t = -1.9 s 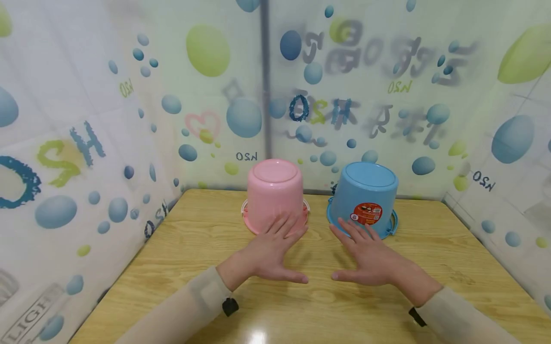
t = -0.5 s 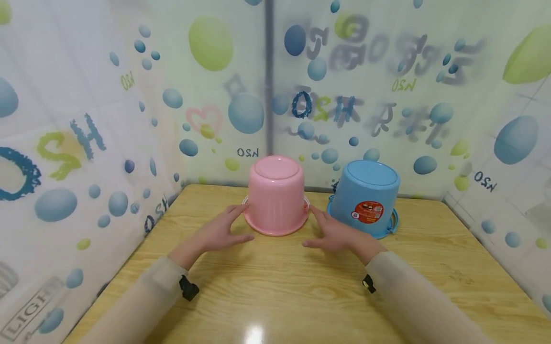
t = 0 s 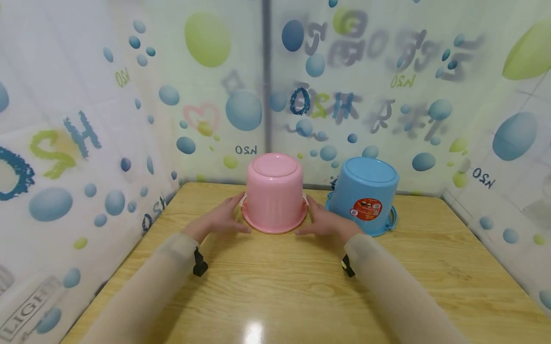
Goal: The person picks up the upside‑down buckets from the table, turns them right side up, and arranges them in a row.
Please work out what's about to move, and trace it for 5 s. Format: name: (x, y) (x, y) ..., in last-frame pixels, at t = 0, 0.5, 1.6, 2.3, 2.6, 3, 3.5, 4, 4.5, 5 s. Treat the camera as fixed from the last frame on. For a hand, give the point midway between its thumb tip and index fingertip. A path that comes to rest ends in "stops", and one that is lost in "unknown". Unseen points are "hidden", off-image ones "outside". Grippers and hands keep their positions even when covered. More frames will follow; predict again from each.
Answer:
pink plastic bucket: (275, 193) (274, 193) (273, 189) (274, 179) (273, 175) (271, 168) (269, 168) (267, 181) (267, 186) (268, 195)
left hand: (243, 209) (245, 204) (242, 201) (241, 195) (241, 193) (239, 191) (233, 185) (230, 183) (231, 183) (230, 178)
right hand: (296, 211) (292, 206) (293, 202) (296, 195) (296, 193) (295, 192) (297, 188) (297, 186) (295, 189) (296, 182)

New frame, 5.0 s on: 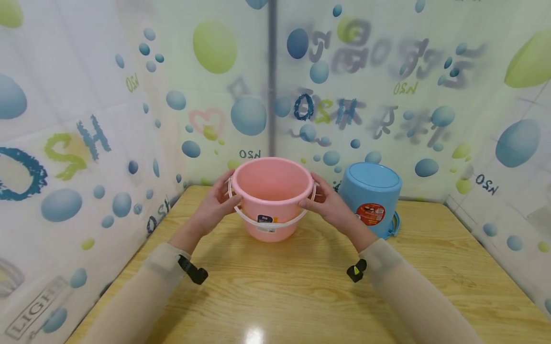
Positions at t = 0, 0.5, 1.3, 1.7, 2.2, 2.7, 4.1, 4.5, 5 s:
pink plastic bucket: (272, 198) (274, 198) (271, 190) stops
left hand: (234, 181) (237, 181) (236, 174) (236, 173) (237, 172) (229, 170) (314, 220) (327, 222) (333, 214)
right hand: (300, 185) (303, 181) (299, 172) (298, 169) (298, 169) (302, 168) (351, 226) (377, 227) (385, 226)

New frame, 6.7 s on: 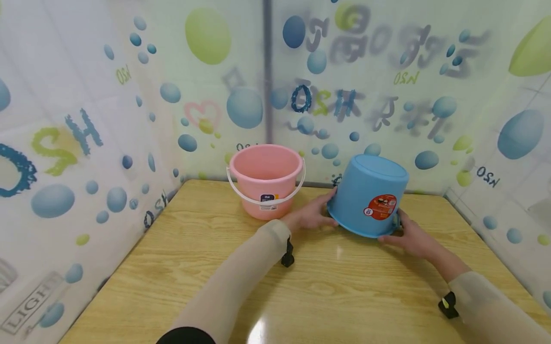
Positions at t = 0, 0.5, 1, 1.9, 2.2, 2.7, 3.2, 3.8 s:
blue plastic bucket: (368, 196) (365, 190) (367, 181) (362, 192) (361, 191) (364, 192) (367, 199) (365, 206)
left hand: (333, 204) (332, 199) (330, 193) (321, 189) (319, 183) (321, 180) (327, 178) (327, 183)
right hand: (384, 220) (388, 211) (390, 206) (397, 198) (392, 200) (397, 200) (404, 192) (400, 196)

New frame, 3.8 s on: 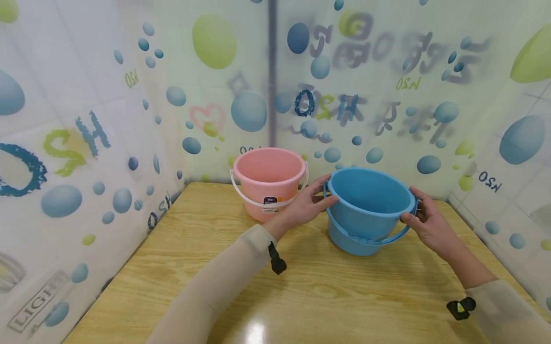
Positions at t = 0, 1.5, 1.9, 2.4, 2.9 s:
blue plastic bucket: (368, 209) (365, 205) (365, 203) (364, 198) (363, 194)
left hand: (330, 185) (329, 181) (328, 178) (328, 172) (327, 169)
right hand: (402, 199) (403, 193) (401, 189) (400, 183) (399, 180)

